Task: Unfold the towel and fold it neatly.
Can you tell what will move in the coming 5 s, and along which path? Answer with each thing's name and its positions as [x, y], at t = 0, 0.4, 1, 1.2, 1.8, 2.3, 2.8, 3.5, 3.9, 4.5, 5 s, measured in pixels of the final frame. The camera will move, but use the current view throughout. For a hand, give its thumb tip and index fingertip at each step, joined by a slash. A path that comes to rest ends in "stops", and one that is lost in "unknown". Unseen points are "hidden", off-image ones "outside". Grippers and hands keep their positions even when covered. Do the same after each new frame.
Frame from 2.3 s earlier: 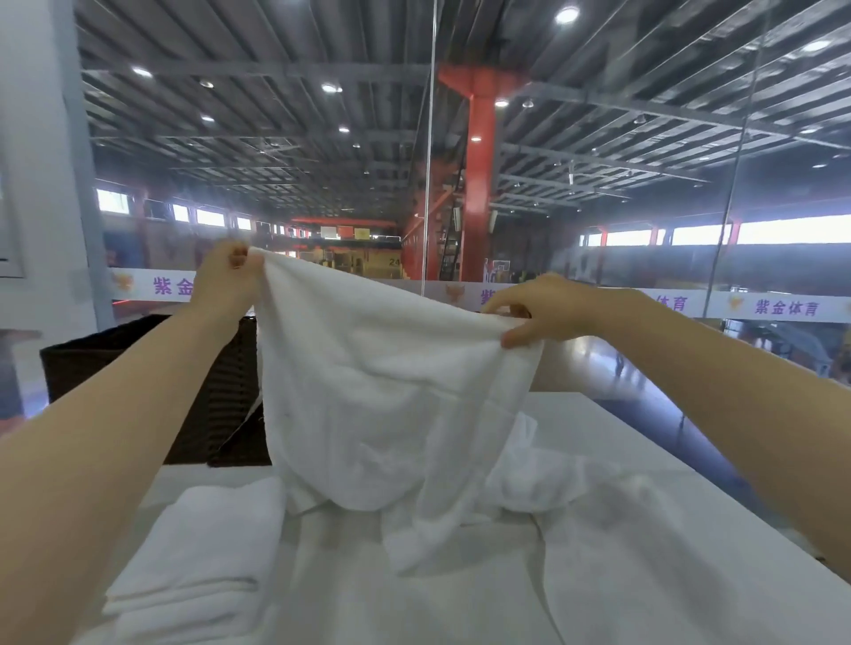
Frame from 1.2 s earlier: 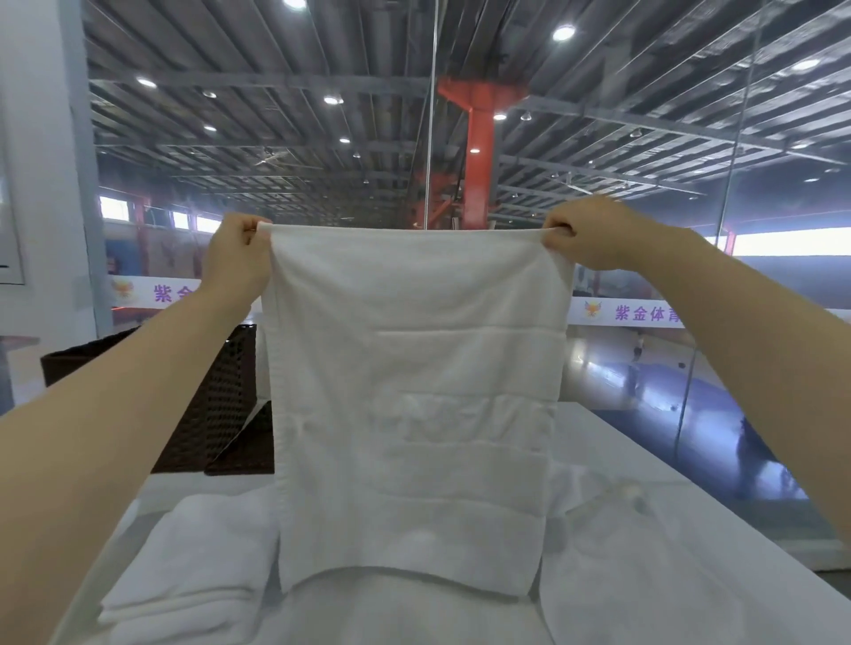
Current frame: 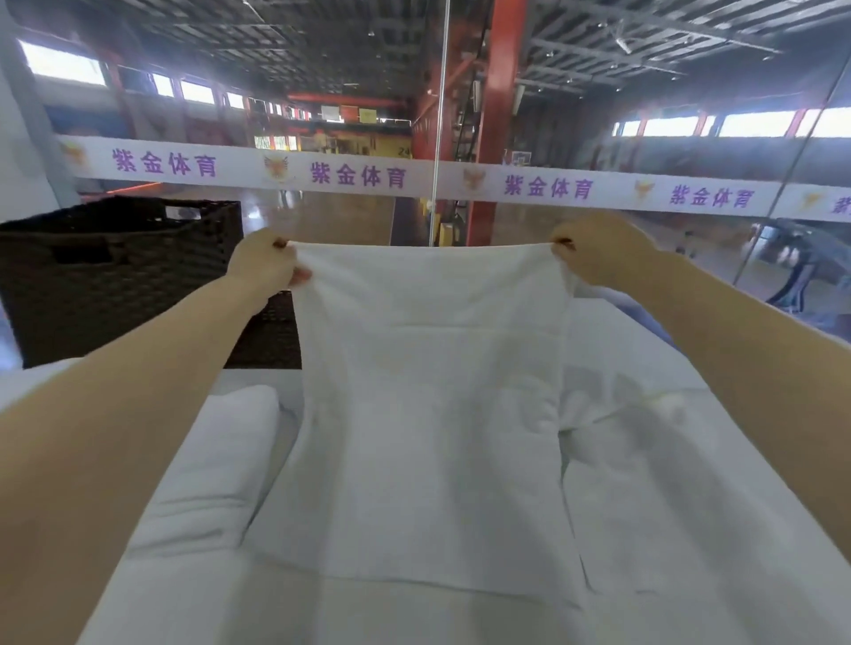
white towel: [428, 419] [420, 450] [418, 490] [418, 494] [418, 509] [416, 498] [409, 494] [413, 491] [409, 471] [347, 482] [338, 495]
left hand: [285, 252]/[290, 246] [275, 340]/[281, 334] [259, 497]/[286, 497] [253, 514]/[275, 518] [235, 579]/[250, 577] [449, 577]/[456, 553] outside/[575, 611] [559, 591]/[580, 593] [521, 519]/[516, 510] [279, 523]/[293, 496] [264, 557]/[266, 546]
right hand: [563, 240]/[568, 260] [561, 349]/[561, 359] [567, 559]/[549, 546] [572, 561]/[555, 547] [576, 620]/[565, 609] [574, 449]/[563, 441] [534, 440]/[543, 432] [536, 416]/[540, 407] [503, 361]/[507, 349] [327, 366]/[325, 370] [318, 391]/[311, 399]

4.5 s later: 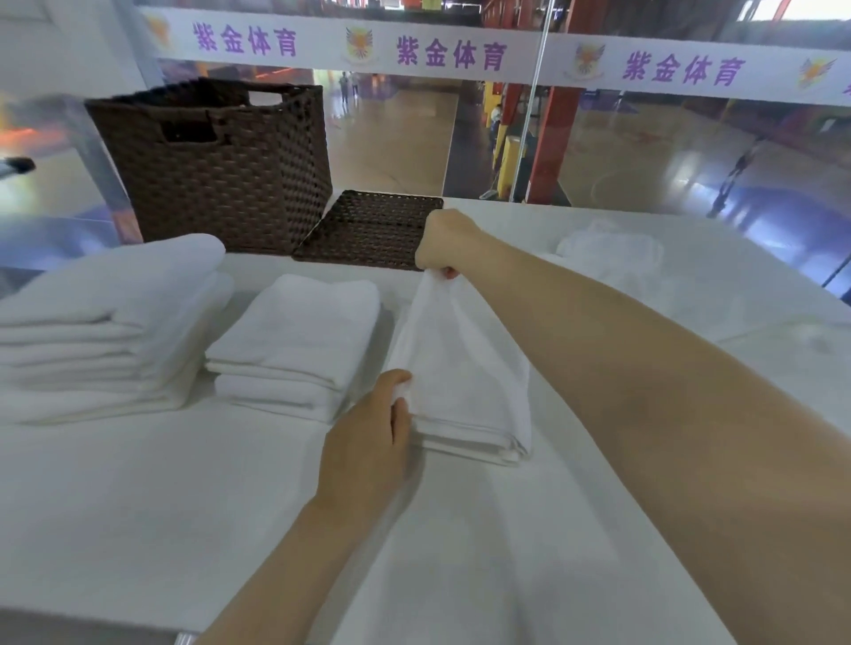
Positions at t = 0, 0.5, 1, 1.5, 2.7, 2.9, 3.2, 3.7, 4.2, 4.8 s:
white towel: [459, 370] [447, 385] [458, 379] [453, 379] [457, 357] [455, 292] [384, 111] [317, 314] [315, 309] [291, 316]
left hand: [403, 396]/[413, 374] [382, 425]/[384, 416] [419, 398]/[432, 366] [444, 407]/[424, 376] [438, 276]/[434, 275] [404, 228]/[415, 217] [314, 113]/[310, 64] [229, 367]/[244, 318] [262, 322]/[286, 294] [373, 340]/[370, 310]
right hand: [435, 258]/[435, 261] [420, 285]/[415, 292] [419, 305]/[394, 282] [432, 321]/[432, 301] [507, 283]/[499, 279] [494, 226]/[491, 197] [439, 121]/[411, 76] [354, 355]/[323, 321] [340, 347]/[328, 307] [407, 366]/[396, 331]

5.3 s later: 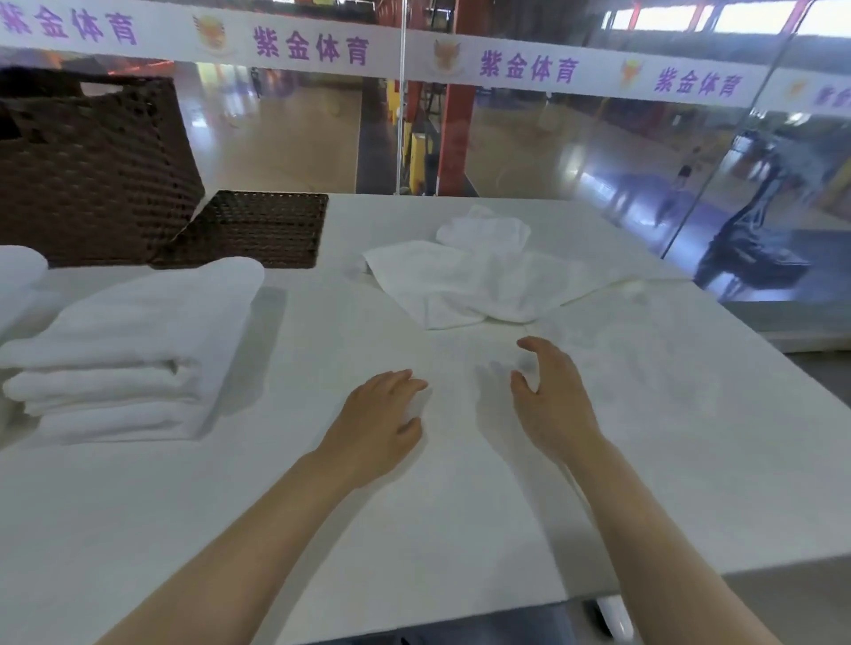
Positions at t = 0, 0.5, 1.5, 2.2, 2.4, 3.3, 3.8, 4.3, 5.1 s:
white towel: [552, 299] [555, 315] [416, 383] [388, 378] [390, 376] [401, 367] [401, 362] [413, 366] [400, 342]
left hand: [418, 415]/[424, 375] [426, 423]/[430, 393] [289, 353]/[252, 324] [423, 558]/[443, 502] [424, 553]/[440, 507] [344, 372]/[367, 371] [359, 361]/[354, 383] [346, 348]/[347, 348] [356, 363]/[354, 360]
right hand: [517, 372]/[520, 343] [531, 412]/[519, 395] [529, 378]/[522, 348] [451, 358]/[430, 327] [460, 351]/[442, 347] [382, 301]/[393, 313] [364, 300]/[373, 298] [387, 250]/[381, 260] [380, 371]/[361, 366]

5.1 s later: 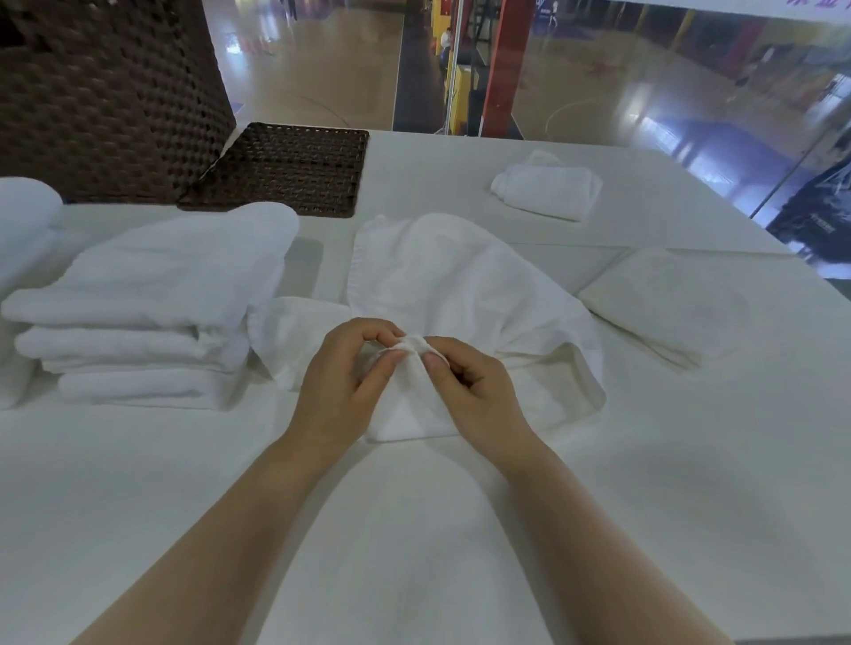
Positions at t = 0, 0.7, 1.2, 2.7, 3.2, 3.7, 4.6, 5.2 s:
white towel: [445, 313] [444, 313] [451, 329] [426, 212] [498, 477] [498, 477] [525, 421] [629, 214]
left hand: [402, 346]/[400, 342] [397, 345]/[401, 343] [385, 338]/[386, 331] outside [389, 199]/[381, 217] [465, 392]/[478, 354] [447, 250]/[435, 263] outside
right hand: [428, 354]/[406, 347] [448, 346]/[450, 340] [569, 355]/[574, 335] outside [770, 198]/[760, 219] [682, 343]/[655, 344] [752, 324]/[758, 320] outside

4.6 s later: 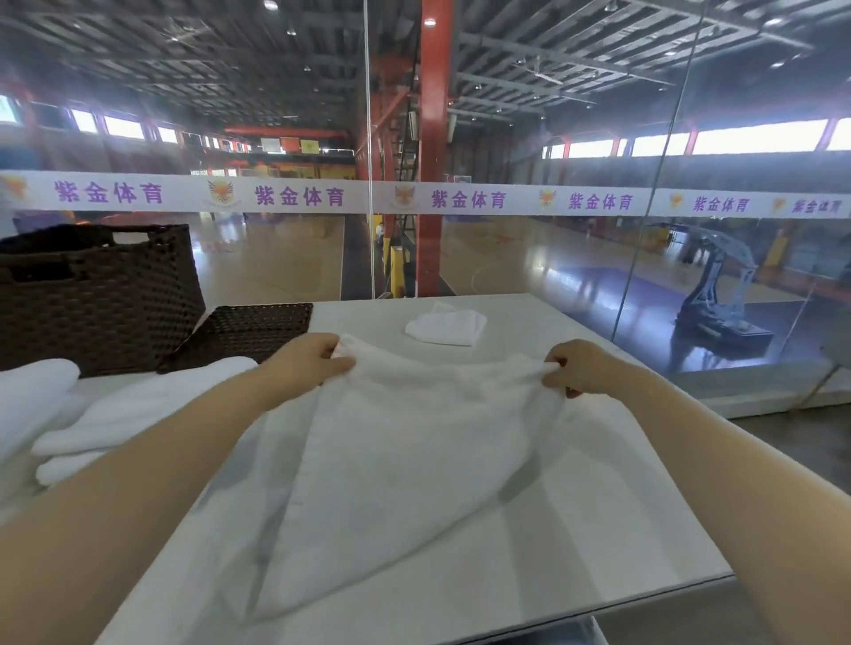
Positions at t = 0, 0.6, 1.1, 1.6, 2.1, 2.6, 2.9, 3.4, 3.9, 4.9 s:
white towel: [406, 452] [380, 320] [371, 328] [363, 269] [345, 285] [335, 270] [356, 257] [361, 411] [356, 447] [373, 400]
left hand: [353, 361]/[347, 370] [253, 188]/[262, 196] [230, 161]/[241, 170] [248, 143]/[249, 141] [201, 155]/[196, 155] [207, 156]/[199, 160] [223, 205]/[227, 212] [246, 439]/[233, 450] [223, 553]/[211, 549] [249, 359]/[253, 363]
right hand: [548, 382]/[551, 380] [535, 197]/[536, 205] [526, 178]/[522, 174] [491, 180]/[493, 185] [470, 167]/[466, 164] [458, 162]/[452, 171] [470, 211]/[460, 206] [492, 445]/[476, 450] [483, 495]/[469, 500] [481, 357]/[472, 357]

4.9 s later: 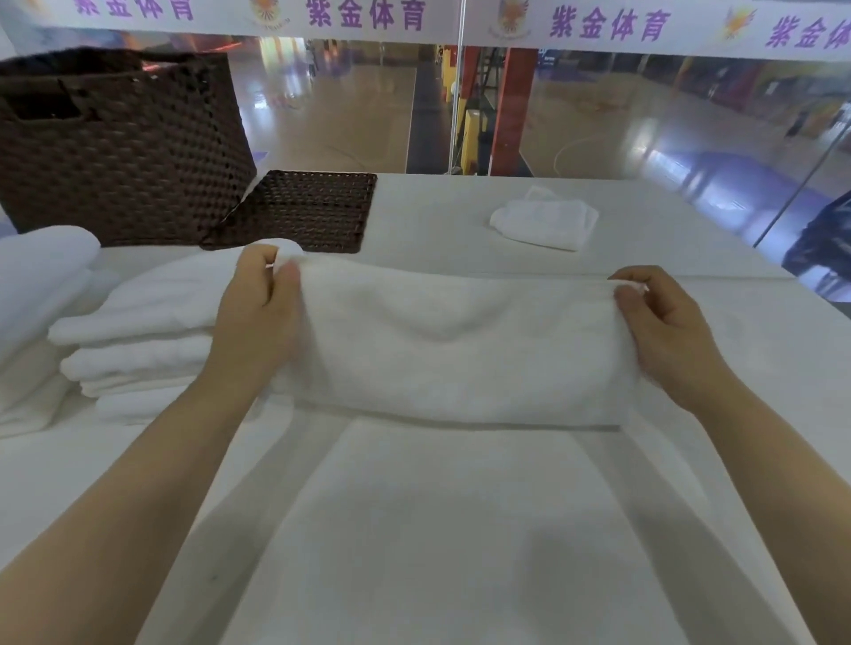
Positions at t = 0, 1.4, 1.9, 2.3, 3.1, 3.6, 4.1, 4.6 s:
white towel: [459, 346] [461, 333] [439, 331] [442, 333] [375, 327] [371, 331] [389, 332] [408, 345]
left hand: [286, 259]/[292, 264] [448, 287]/[441, 282] [573, 396]/[570, 386] [573, 396]/[582, 375] [310, 336]/[312, 340] [312, 354]/[315, 324] [304, 353]/[321, 342] [378, 378]/[341, 350]
right hand: [624, 288]/[611, 288] [544, 288]/[557, 268] [535, 296]/[549, 291] [547, 280]/[555, 283] [348, 244]/[350, 249] [376, 261]/[368, 241] [429, 330]/[461, 309] [432, 339]/[457, 311]

